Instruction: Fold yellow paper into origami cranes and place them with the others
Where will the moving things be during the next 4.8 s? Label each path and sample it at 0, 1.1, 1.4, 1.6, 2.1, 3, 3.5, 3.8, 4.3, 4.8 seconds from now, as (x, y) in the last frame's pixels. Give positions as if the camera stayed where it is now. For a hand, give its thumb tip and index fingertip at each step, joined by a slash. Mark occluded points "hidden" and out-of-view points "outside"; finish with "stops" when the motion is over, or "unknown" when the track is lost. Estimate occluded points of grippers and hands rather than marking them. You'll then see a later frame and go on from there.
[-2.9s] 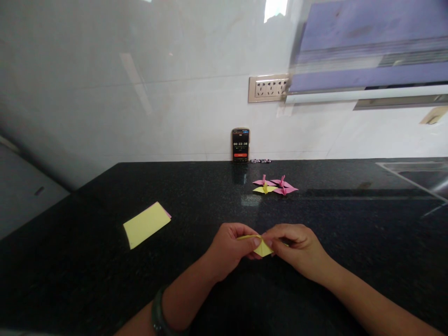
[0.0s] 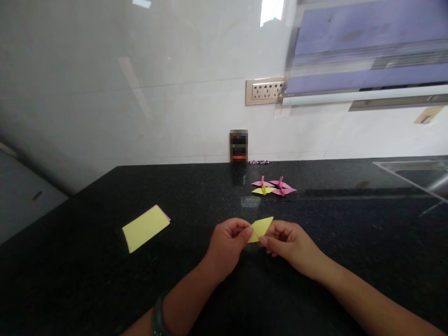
partly folded yellow paper: (259, 230) (261, 235) (263, 238) (264, 241) (261, 245) (263, 236) (262, 236) (264, 239) (262, 246) (262, 242)
left hand: (254, 229)/(254, 233) (261, 234)/(258, 230) (264, 237)/(262, 238) (265, 239)/(264, 241) (262, 242)/(262, 242) (260, 241)/(263, 237) (261, 240)/(263, 237) (262, 240)/(264, 242) (261, 242)/(262, 249) (260, 237)/(261, 245)
right hand: (262, 237)/(263, 240) (265, 238)/(265, 243) (268, 238)/(264, 241) (269, 240)/(263, 240) (274, 244)/(260, 245) (270, 242)/(260, 237) stops

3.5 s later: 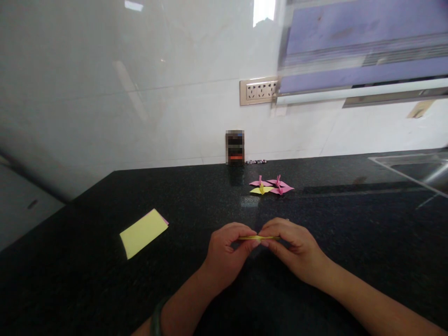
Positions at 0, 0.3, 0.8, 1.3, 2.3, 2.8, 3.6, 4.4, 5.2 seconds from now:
partly folded yellow paper: (258, 238) (260, 241) (258, 248) (259, 244) (258, 237) (255, 229) (257, 223) (260, 233) (257, 227)
left hand: (257, 242)/(259, 238) (258, 242)/(261, 244) (258, 244)/(259, 251) (257, 239)/(258, 247) (249, 230)/(250, 233) (242, 224)/(245, 224) (257, 233)/(258, 231) (262, 236)/(261, 240) (258, 234)/(262, 233)
right hand: (266, 242)/(259, 241) (266, 242)/(261, 244) (266, 245)/(262, 249) (264, 244)/(262, 248) (267, 233)/(270, 242) (269, 228)/(275, 239) (262, 230)/(258, 242) (263, 233)/(263, 244) (263, 235)/(266, 238)

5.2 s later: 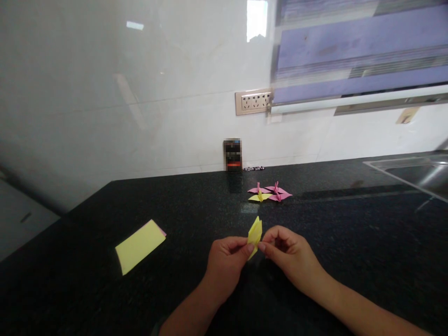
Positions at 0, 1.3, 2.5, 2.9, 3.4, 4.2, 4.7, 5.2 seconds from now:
partly folded yellow paper: (255, 237) (255, 240) (259, 240) (258, 246) (261, 247) (254, 245) (252, 243) (251, 240)
left hand: (255, 245)/(260, 243) (257, 247)/(262, 246) (259, 248)/(263, 245) (257, 250)/(258, 253) (258, 249)/(262, 258) (258, 254)/(265, 257) (257, 252)/(265, 251) (255, 250)/(259, 258)
right hand: (260, 246)/(264, 248) (261, 244)/(265, 240) (261, 247)/(263, 253) (263, 247)/(265, 255) (268, 250)/(271, 258) (265, 253)/(261, 254) (263, 254)/(260, 258) (262, 250)/(259, 251)

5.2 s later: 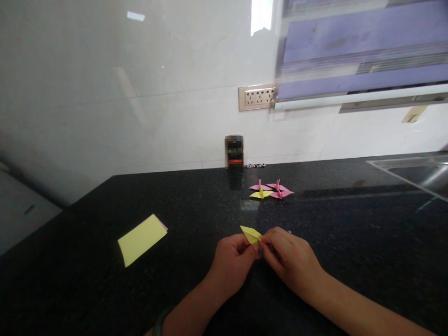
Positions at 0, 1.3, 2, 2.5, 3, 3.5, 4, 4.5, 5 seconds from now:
left hand: (258, 245)/(261, 253) (258, 246)/(265, 251) (256, 245)/(262, 249) (255, 250)/(258, 252) (254, 251)/(257, 257) (254, 253)/(256, 260) (251, 244)/(256, 240) (257, 241)/(260, 242) (254, 238)/(257, 234)

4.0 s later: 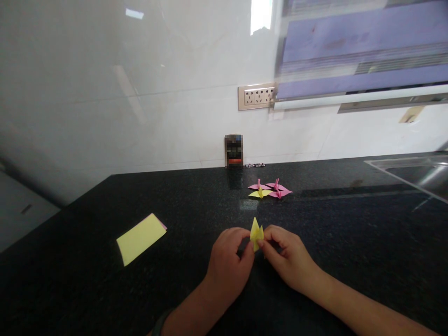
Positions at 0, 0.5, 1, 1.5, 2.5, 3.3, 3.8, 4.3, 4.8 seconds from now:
partly folded yellow paper: (256, 235) (258, 236) (258, 239) (258, 244) (254, 237) (253, 230) (249, 227) (257, 235) (256, 237)
left hand: (250, 243)/(255, 239) (256, 240)/(259, 240) (253, 236)/(256, 233) (259, 244)/(257, 244) (257, 244)/(262, 252) (257, 240)/(264, 247) (251, 233)/(259, 236) (258, 243)/(264, 239) (257, 239)/(262, 242)
right hand: (261, 241)/(262, 250) (261, 240)/(260, 247) (262, 236)/(260, 245) (261, 238)/(260, 242) (262, 240)/(257, 242) (265, 245)/(251, 231) (263, 251)/(251, 241) (270, 246)/(263, 245) (263, 241)/(260, 241)

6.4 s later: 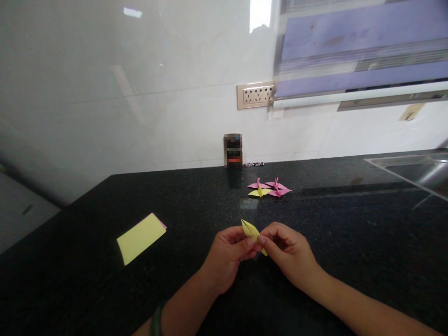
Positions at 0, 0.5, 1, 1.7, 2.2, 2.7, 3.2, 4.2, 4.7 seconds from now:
partly folded yellow paper: (254, 235) (253, 241) (254, 242) (253, 250) (256, 263) (251, 247) (251, 246) (258, 262) (259, 267)
left hand: (256, 240)/(259, 236) (260, 249)/(262, 240) (260, 245)/(259, 246) (257, 240)/(258, 251) (265, 249)/(264, 263) (255, 236)/(255, 246) (254, 234)/(254, 242) (267, 254)/(261, 261) (265, 256)/(263, 263)
right hand: (262, 240)/(260, 245) (266, 248)/(259, 242) (260, 244)/(262, 250) (256, 247)/(260, 248) (256, 247)/(260, 248) (256, 243)/(259, 249) (254, 247)/(255, 256) (255, 248)/(258, 251) (258, 241)/(261, 247)

